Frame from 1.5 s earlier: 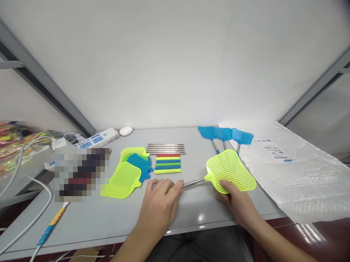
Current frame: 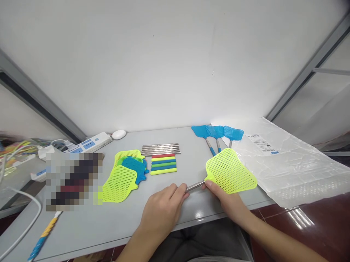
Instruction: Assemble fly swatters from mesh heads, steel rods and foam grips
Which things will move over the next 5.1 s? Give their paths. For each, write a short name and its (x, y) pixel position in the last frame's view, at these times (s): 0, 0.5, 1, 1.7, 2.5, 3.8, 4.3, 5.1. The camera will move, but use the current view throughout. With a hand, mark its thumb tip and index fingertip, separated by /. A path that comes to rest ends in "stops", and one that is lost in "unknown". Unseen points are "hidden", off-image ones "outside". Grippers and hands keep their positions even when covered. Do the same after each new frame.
neon green mesh swatter head: (230, 172) (259, 159) (228, 168) (229, 169) (232, 172) (238, 178) (243, 183) (268, 183)
telescopic steel rod with green grip: (186, 189) (165, 184) (183, 189) (184, 191) (186, 193) (190, 194) (188, 196) (195, 196)
left hand: (183, 194)/(185, 188) (164, 193)/(168, 188) (180, 196)/(182, 188) (182, 196)/(183, 191) (184, 197)/(186, 191) (189, 199)/(188, 194) (187, 199)/(182, 198) (185, 201)/(183, 198)
right hand: (208, 181)/(205, 188) (233, 163)/(232, 175) (212, 175)/(212, 193) (206, 177)/(211, 195) (212, 181)/(206, 194) (205, 187)/(204, 190) (208, 190)/(210, 191) (209, 185)/(215, 205)

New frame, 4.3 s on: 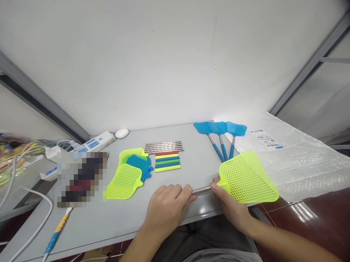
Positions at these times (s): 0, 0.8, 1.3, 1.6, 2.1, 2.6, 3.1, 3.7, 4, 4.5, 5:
neon green mesh swatter head: (247, 178) (273, 177) (299, 167) (332, 161) (329, 161) (340, 180) (324, 176) (304, 155) (307, 167) hidden hidden
telescopic steel rod with green grip: (193, 191) (200, 192) (205, 189) (214, 184) (213, 183) (210, 191) (222, 190) (234, 182) (234, 187) (235, 182) (245, 181)
left hand: (192, 195)/(187, 194) (190, 197)/(188, 193) (190, 195)/(188, 192) (182, 194)/(179, 192) (182, 194)/(180, 190) (183, 194)/(181, 194) (194, 198)/(182, 199) (193, 193)/(185, 194) (193, 195)/(184, 195) (168, 193)/(162, 192) (136, 209)/(134, 194)
right hand: (213, 185)/(214, 187) (213, 181)/(220, 200) (210, 181)/(223, 195) (231, 171)/(242, 190) (223, 174)/(232, 190) (226, 181)/(237, 201) (214, 180)/(229, 197) (222, 174)/(234, 189) (215, 179)/(231, 192) (252, 168)/(268, 187) (291, 158)/(316, 180)

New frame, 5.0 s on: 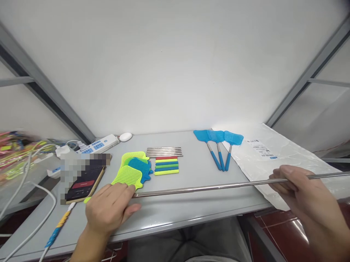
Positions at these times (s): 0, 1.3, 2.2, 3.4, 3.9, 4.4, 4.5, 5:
neon green mesh swatter head: hidden outside hidden (288, 175) (292, 177) (298, 188) (291, 185) (262, 176)
telescopic steel rod with green grip: (235, 185) (215, 203) (233, 172) (197, 194) (214, 190) (226, 189) (231, 191) (170, 194)
left hand: (137, 206)/(135, 193) (31, 237)/(2, 243) (134, 188)/(139, 183) (84, 223)/(111, 215) (119, 210)/(135, 203) (146, 198)/(158, 195) (143, 196)/(154, 194) (74, 215)/(90, 208)
right hand: (277, 166)/(300, 187) (279, 180)/(280, 188) (224, 169)/(221, 168) (224, 183)/(218, 185) (221, 183)/(215, 187) (212, 187)/(208, 191) (212, 187)/(208, 190) (226, 177)/(222, 178)

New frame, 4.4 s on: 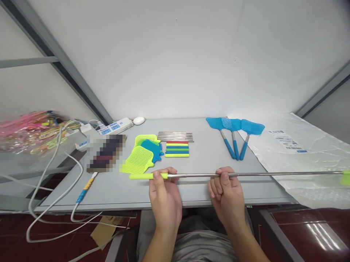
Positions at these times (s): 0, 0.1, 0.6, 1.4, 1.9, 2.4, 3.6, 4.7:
neon green mesh swatter head: (346, 178) (334, 174) (290, 162) (296, 164) (297, 166) (267, 153) (258, 163) (259, 167)
telescopic steel rod with green grip: (241, 174) (247, 177) (179, 173) (175, 176) (202, 173) (182, 165) (177, 169) (179, 172)
left hand: (156, 173)/(167, 173) (153, 172)/(164, 171) (94, 180)/(107, 176) (93, 184)/(110, 177) (165, 175)/(173, 171) (140, 165)/(148, 164) (155, 167)/(160, 168) (130, 166)/(137, 165)
right hand: (224, 171)/(219, 175) (224, 172)/(219, 174) (241, 164)/(236, 164) (254, 164)/(248, 166) (248, 166)/(241, 167) (251, 165)/(243, 172) (245, 166)/(246, 180) (243, 169)/(245, 179)

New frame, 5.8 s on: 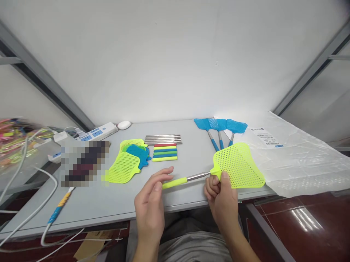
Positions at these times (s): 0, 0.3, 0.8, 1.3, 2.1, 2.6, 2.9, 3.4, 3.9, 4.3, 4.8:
neon green mesh swatter head: (238, 166) (230, 161) (224, 159) (221, 153) (204, 114) (209, 120) (210, 121) (208, 124) stops
telescopic steel rod with green grip: (186, 179) (180, 175) (176, 177) (180, 177) (213, 133) (217, 140) (219, 140) (216, 142) stops
left hand: (159, 181)/(172, 179) (171, 181)/(170, 176) (166, 183)/(167, 182) (174, 188)/(175, 184) (216, 134)/(212, 140) (220, 140)/(214, 142) (222, 139)/(217, 143) (182, 168)/(176, 177) (169, 175)/(170, 165) (167, 174)/(169, 166) (170, 175)/(173, 171)
right hand: (222, 170)/(216, 184) (217, 168)/(210, 181) (210, 169)/(206, 179) (211, 162)/(207, 173) (234, 177)/(237, 169) (254, 165)/(252, 162) (251, 165)/(248, 161) (219, 170)/(218, 170) (188, 172)/(187, 169) (162, 137)/(163, 133) (162, 139)/(163, 137)

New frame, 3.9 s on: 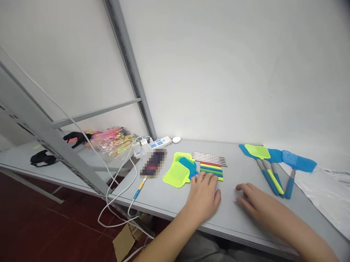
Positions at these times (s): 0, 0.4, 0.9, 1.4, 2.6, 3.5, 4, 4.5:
neon green foam grip: (212, 178) (212, 178) (217, 180) (222, 190) (227, 203) (232, 203) (234, 205) (233, 206)
left hand: (220, 191)/(220, 180) (218, 189)/(219, 182) (220, 191)/(222, 188) (224, 196)/(226, 193) (240, 210)/(226, 207) (239, 207)/(234, 206) (240, 210)/(236, 208) (242, 210)/(237, 211)
right hand: (238, 194)/(235, 191) (210, 154)/(210, 150) (209, 155)/(208, 153) unknown

